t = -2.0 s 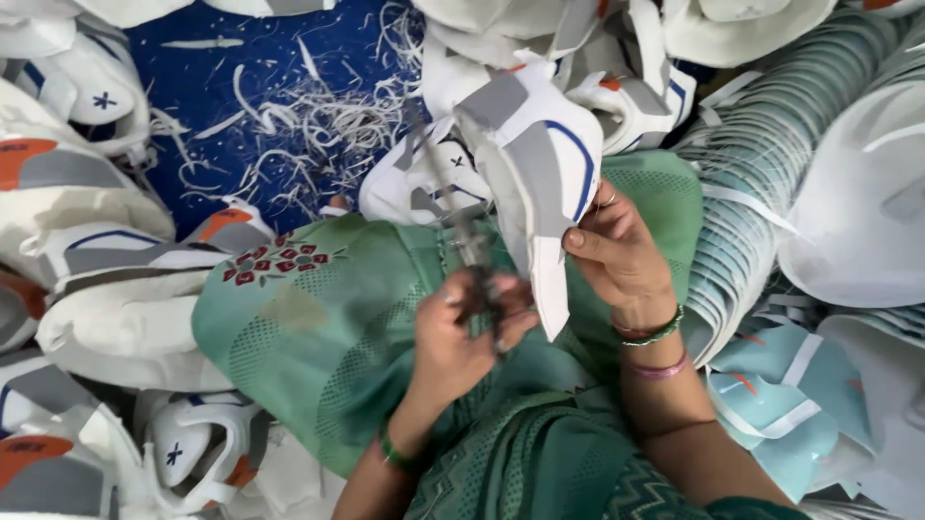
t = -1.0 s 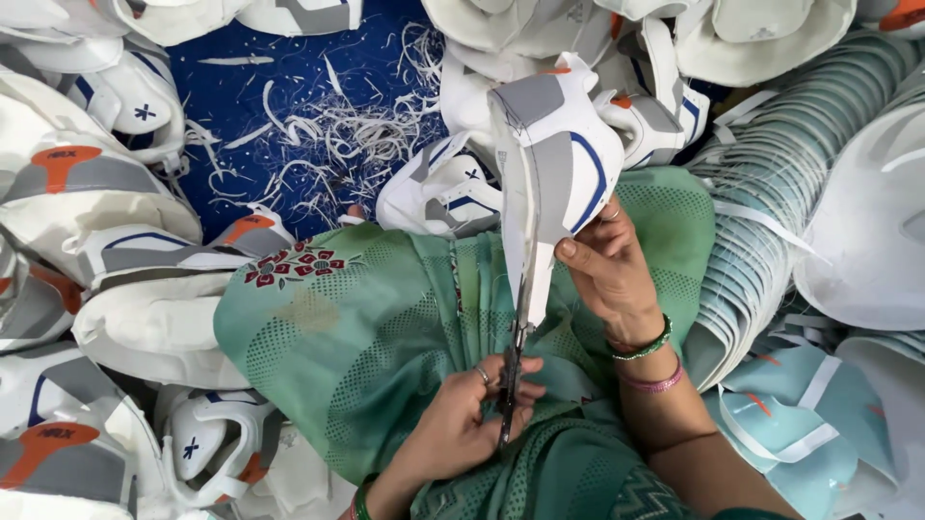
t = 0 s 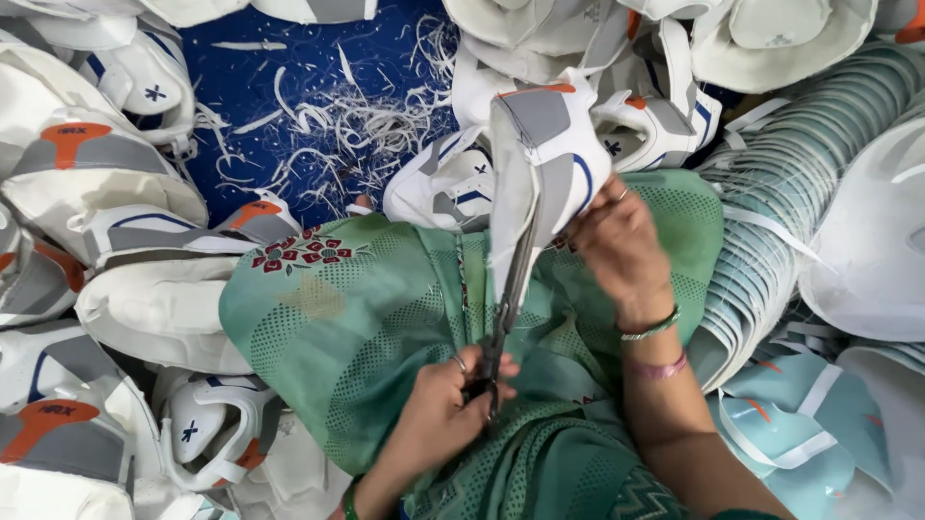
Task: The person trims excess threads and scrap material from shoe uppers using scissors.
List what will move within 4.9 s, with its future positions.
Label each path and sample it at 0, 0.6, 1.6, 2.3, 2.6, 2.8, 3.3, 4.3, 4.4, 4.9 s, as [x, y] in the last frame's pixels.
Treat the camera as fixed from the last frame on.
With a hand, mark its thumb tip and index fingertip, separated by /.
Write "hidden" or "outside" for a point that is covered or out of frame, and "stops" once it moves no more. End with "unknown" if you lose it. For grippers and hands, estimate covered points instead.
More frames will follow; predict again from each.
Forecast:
large metal scissors: [503, 318] [507, 315] [501, 308] [477, 303] [497, 300] [492, 300] [481, 340] [503, 330] [501, 328] [518, 329]
white and grey shoe upper: [546, 170] [567, 169] [526, 192] [556, 177] [543, 190] [545, 189] [538, 192] [524, 196] [535, 186] [530, 203]
left hand: [493, 389]/[504, 358] [491, 399]/[487, 348] [487, 392]/[473, 351] [464, 378]/[446, 319] [480, 380]/[451, 322] [474, 370]/[452, 331] [447, 415]/[456, 369] [478, 410]/[495, 379] [476, 404]/[494, 373] [495, 407]/[506, 378]
right hand: [591, 225]/[589, 186] [591, 213]/[585, 175] [573, 245]/[566, 203] [593, 231]/[597, 207] [570, 265]/[572, 223] [567, 265]/[572, 232] [596, 246]/[593, 183] [564, 278]/[565, 221] [568, 268]/[573, 213] [582, 284]/[575, 230]

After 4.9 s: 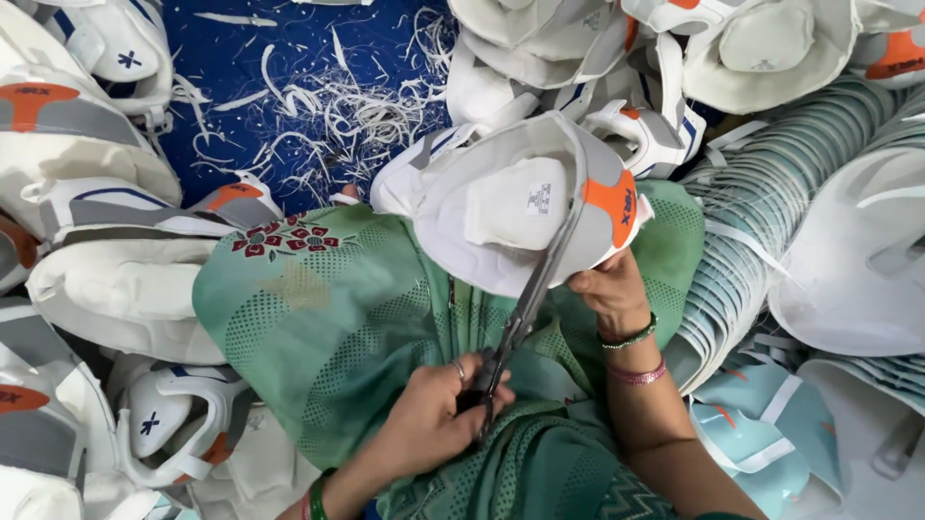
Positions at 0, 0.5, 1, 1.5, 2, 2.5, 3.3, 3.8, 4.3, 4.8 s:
large metal scissors: [515, 326] [424, 290] [409, 191] [481, 221] [526, 290] [541, 291] [549, 284] [486, 245] [593, 221] [578, 214]
white and grey shoe upper: [532, 202] [540, 210] [521, 225] [626, 258] [640, 245] [624, 244] [624, 244] [613, 233] [697, 246] [712, 232]
left hand: [488, 404]/[500, 375] [456, 346]/[449, 327] [467, 267]/[474, 236] [483, 285]/[485, 257] [471, 293]/[484, 266] [484, 299]/[497, 267] [490, 308]/[501, 276] [518, 299]/[488, 266] [605, 276]/[593, 258] [555, 267]/[558, 225]
right hand: [578, 286]/[575, 232] [540, 288]/[537, 253] [642, 267]/[605, 221] [620, 289]/[606, 265] [653, 306]/[655, 283] [700, 278]/[705, 283] [734, 273]/[770, 274] [667, 286]/[678, 242] [779, 289]/[787, 263] [662, 251]/[669, 246]

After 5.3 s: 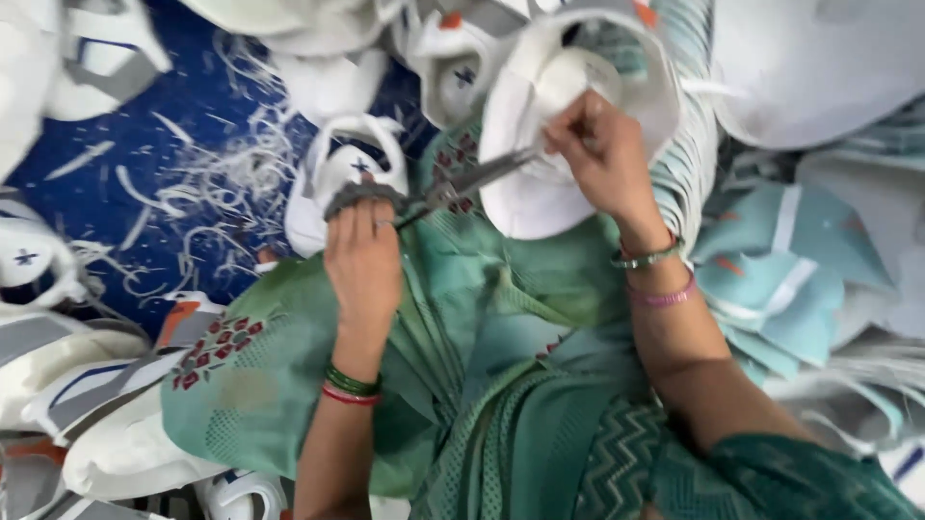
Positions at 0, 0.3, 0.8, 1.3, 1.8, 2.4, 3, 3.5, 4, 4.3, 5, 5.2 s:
large metal scissors: [441, 194] [443, 197] [438, 208] [431, 212] [449, 214] [436, 215] [463, 225] [467, 222] [455, 86] [327, 129] [304, 264] [422, 213]
white and grey shoe upper: [578, 118] [572, 140] [574, 158] [574, 132] [574, 126] [577, 114] [570, 124] [576, 124] [579, 121] [519, 109] [422, 162] [483, 145]
left hand: [387, 227]/[382, 197] [386, 221]/[385, 198] [382, 229]/[382, 206] [379, 248]/[375, 212] [394, 248]/[393, 221] [390, 265]/[377, 224] [411, 253]/[408, 227] [412, 253]/[411, 235] [504, 156]/[472, 138] [433, 178]/[404, 168] [391, 256]/[366, 254] [484, 236]/[465, 243]
right hand: [555, 132]/[562, 134] [554, 142]/[558, 142] [553, 146]/[562, 147] [569, 163]/[571, 160] [593, 150]/[600, 160] [543, 163]/[541, 153] [549, 149]/[556, 149] [564, 143]/[567, 143] [562, 283]/[542, 276] [641, 178]/[649, 150] [517, 166]/[522, 108] [556, 152]/[585, 102]

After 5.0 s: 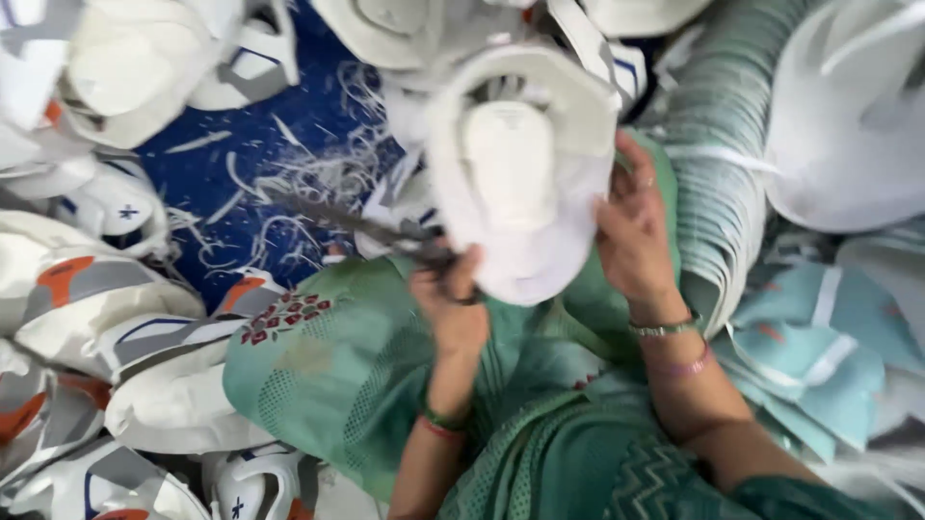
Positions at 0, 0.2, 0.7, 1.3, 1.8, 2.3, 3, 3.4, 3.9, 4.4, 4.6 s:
large metal scissors: [397, 240] [500, 221] [547, 227] [601, 261] [574, 242] [596, 266] [563, 234] [497, 160] [478, 126] [580, 251] [578, 242]
white and grey shoe upper: [520, 170] [574, 168] [609, 185] [602, 180] [602, 181] [600, 179] [591, 173] [589, 192] [587, 171] [596, 158] [597, 155]
left hand: [476, 249]/[453, 243] [554, 251]/[534, 255] [577, 270]/[559, 270] [595, 332]/[599, 326] [589, 318]/[588, 304] [585, 340]/[587, 328] [578, 301]/[573, 290] [537, 170]/[510, 173] [517, 157]/[511, 163] [558, 327]/[560, 314] [554, 310]/[560, 305]
right hand: [613, 186]/[623, 138] [648, 181]/[689, 139] [629, 169]/[639, 152] [651, 162]/[652, 163] [661, 162]/[651, 145] [649, 177]/[644, 178] [660, 173]/[652, 180] [605, 177]/[617, 161] [612, 170]/[610, 173] [640, 161]/[634, 164] [643, 161]/[639, 161]

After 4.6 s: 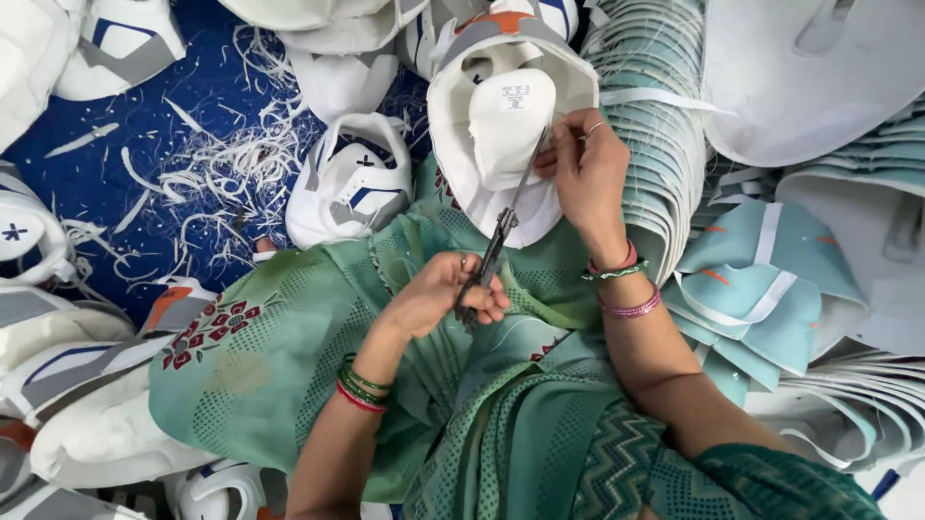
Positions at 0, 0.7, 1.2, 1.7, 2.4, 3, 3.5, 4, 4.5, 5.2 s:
large metal scissors: [504, 222] [473, 189] [340, 133] [202, 194] [148, 215] [61, 194] [211, 194] outside outside [170, 124]
white and grey shoe upper: [513, 127] [505, 127] [477, 136] [426, 86] [334, 45] [284, 198] [346, 227] hidden hidden hidden
white and grey shoe upper: [350, 181] [350, 181] [350, 181] [350, 181] [350, 181] hidden hidden [357, 221] [331, 118] [355, 160]
left hand: [487, 298]/[494, 290] [476, 257]/[474, 247] [421, 181]/[396, 170] [273, 219]/[227, 193] [242, 252]/[237, 237] [208, 230]/[184, 222] [297, 229]/[259, 244] outside outside [332, 196]/[297, 173]
right hand: [560, 128]/[557, 129] [572, 127]/[570, 131] [557, 139]/[567, 95] [475, 104]/[438, 111] [395, 128]/[349, 11] [369, 148]/[342, 118] [398, 165]/[370, 136] [388, 197]/[375, 176] [419, 154]/[409, 124] [490, 175]/[488, 118]

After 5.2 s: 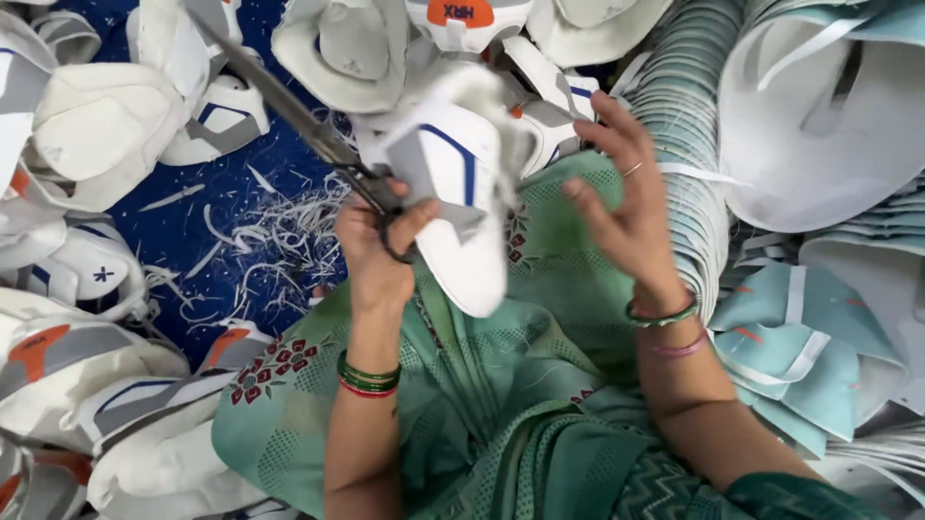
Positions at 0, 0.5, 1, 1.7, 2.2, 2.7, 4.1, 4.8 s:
large metal scissors: [335, 150] [187, 187] [300, 183] [503, 242] [520, 250] [520, 242] [454, 246] [562, 179]
white and grey shoe upper: [455, 188] [374, 186] [440, 182] [588, 199] [591, 199] [583, 199] [575, 199] [649, 207]
left hand: [434, 213]/[410, 194] [331, 213]/[297, 206] [397, 220]/[380, 193] [452, 256]/[463, 215] [468, 250]/[475, 230] [467, 252]/[473, 230] [403, 251]/[412, 238] [572, 236]/[561, 226]
right hand: [563, 201]/[567, 156] [496, 301]/[495, 297] [495, 259]/[502, 192] [614, 249]/[618, 242] [612, 248]/[618, 248] [678, 226]/[688, 210] [547, 243]/[544, 213] [744, 206]/[751, 185]

